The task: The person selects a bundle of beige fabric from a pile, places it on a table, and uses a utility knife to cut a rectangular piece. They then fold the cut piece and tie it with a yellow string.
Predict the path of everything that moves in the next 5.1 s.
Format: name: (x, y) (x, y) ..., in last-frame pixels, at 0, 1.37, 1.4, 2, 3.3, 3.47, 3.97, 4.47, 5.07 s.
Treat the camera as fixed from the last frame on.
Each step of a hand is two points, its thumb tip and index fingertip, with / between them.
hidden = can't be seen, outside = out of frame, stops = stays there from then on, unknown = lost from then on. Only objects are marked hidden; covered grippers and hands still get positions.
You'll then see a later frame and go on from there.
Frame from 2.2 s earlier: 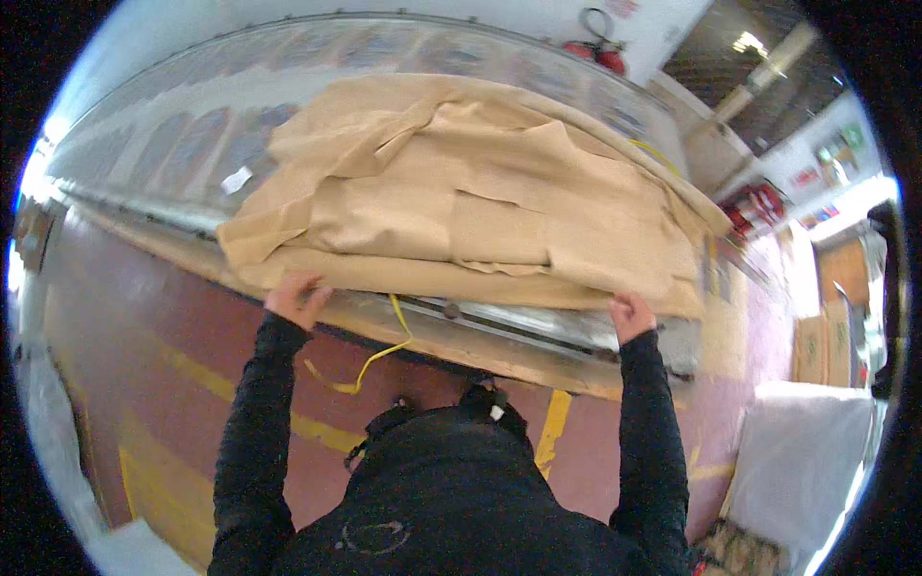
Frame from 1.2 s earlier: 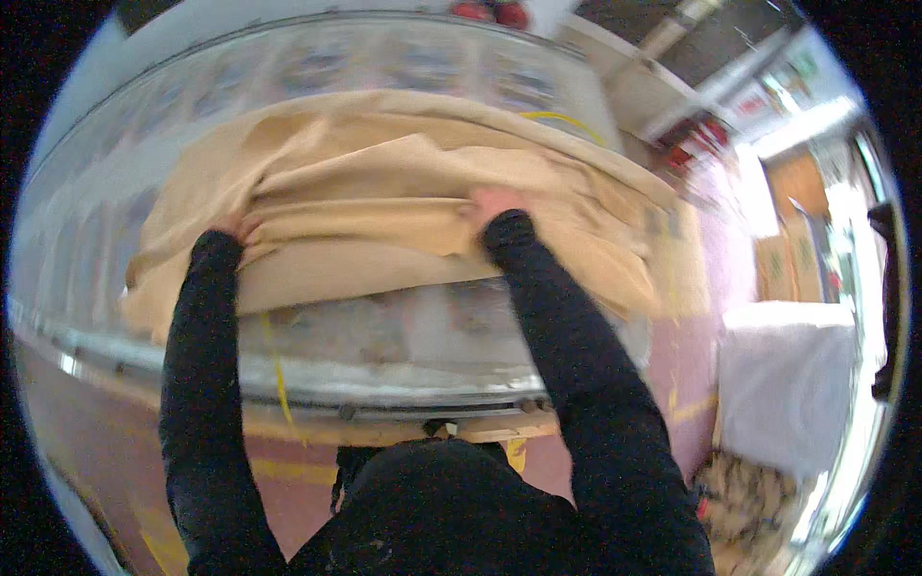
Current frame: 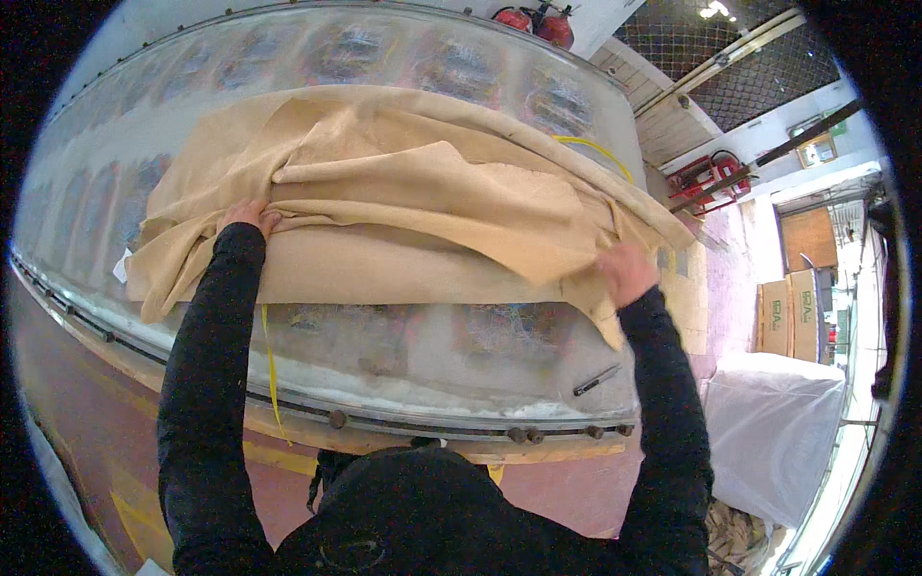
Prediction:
beige fabric bundle: (396, 199) (407, 183) (404, 180) (381, 155) (432, 204) (499, 214) (524, 218) (549, 241) (607, 255)
yellow string: (598, 147) (598, 147) (598, 147) (598, 147) (598, 147) (598, 147) (608, 300) (548, 298) (638, 208)
left hand: (274, 217)/(262, 204) (255, 220)/(258, 197) (255, 217)/(259, 192) (286, 207)/(293, 146) (329, 109)/(323, 111) (431, 197)/(442, 141) (458, 219)/(469, 151) (589, 245)/(570, 193) (633, 227)/(606, 224)
right hand: (606, 265)/(604, 263) (558, 291)/(572, 242) (563, 285)/(569, 237) (560, 236)/(570, 183) (531, 234)/(544, 198) (524, 200)/(529, 184) (614, 309)/(626, 312) (589, 278)/(580, 273) (598, 279)/(588, 264)

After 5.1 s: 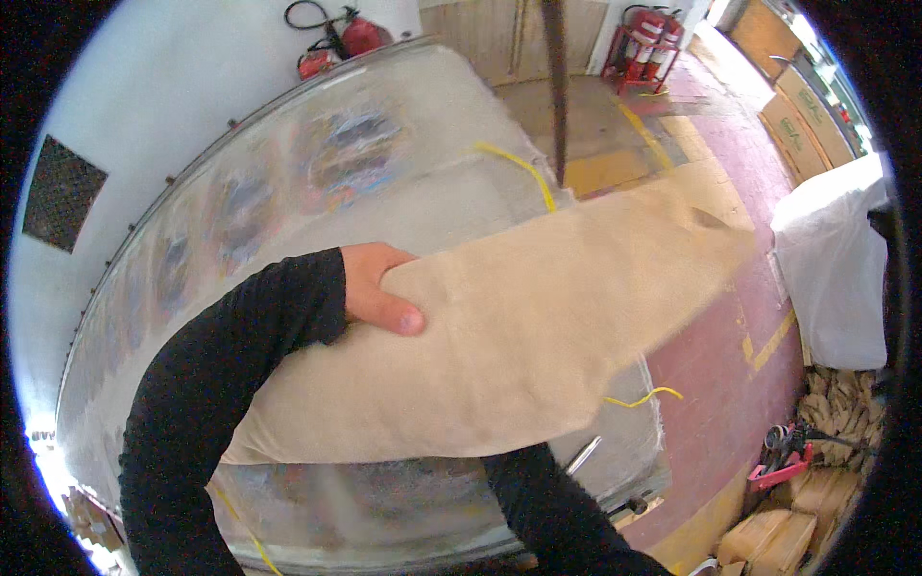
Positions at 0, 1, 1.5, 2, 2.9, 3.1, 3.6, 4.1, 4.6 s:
beige fabric bundle: (454, 353) (385, 399) (329, 356) (296, 424) stops
yellow string: (536, 176) (375, 213) (377, 316) (402, 338) (379, 372) (413, 401) (442, 389) (431, 407) (446, 380)
left hand: (421, 329)/(435, 299) (404, 301)/(355, 282) (419, 445)/(391, 348) (403, 376)/(388, 358) (417, 424)/(428, 455) (438, 438)/(432, 436) (435, 431)/(428, 419) (430, 408)/(447, 448) (469, 416)/(455, 424)
right hand: (510, 340)/(490, 324) (472, 347)/(453, 338) (447, 350)/(430, 343) (474, 479)/(479, 470) (441, 422)/(407, 420) (453, 407)/(434, 395) (475, 362)/(465, 365) (441, 385)/(407, 379) (459, 412)/(451, 407)

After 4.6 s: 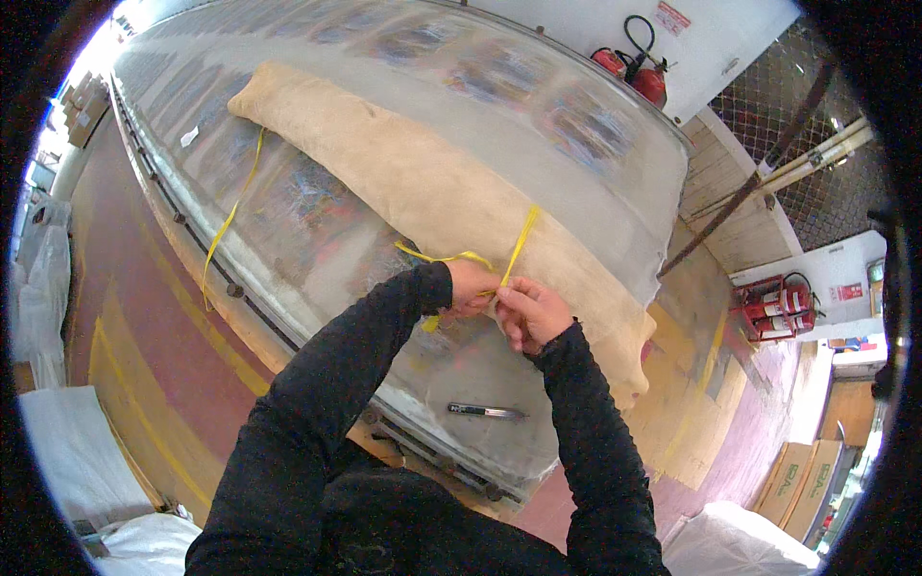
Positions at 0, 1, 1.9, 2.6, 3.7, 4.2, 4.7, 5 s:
yellow string: (507, 274) (508, 224) (493, 252) (454, 284) (458, 250) (473, 249) (502, 255) (492, 251)
left hand: (486, 309)/(472, 304) (432, 188)/(437, 237) (480, 317)/(454, 333) (475, 335)/(458, 338) (466, 248)/(458, 245) (454, 235)/(446, 224) (489, 265)/(487, 259) (483, 252)/(482, 252)
right hand: (506, 288)/(496, 286) (602, 70)/(590, 106) (508, 209)/(527, 216) (475, 280)/(477, 276) (482, 246)/(484, 238) (480, 265)/(487, 265) (499, 269)/(504, 266) (498, 256)/(503, 249)

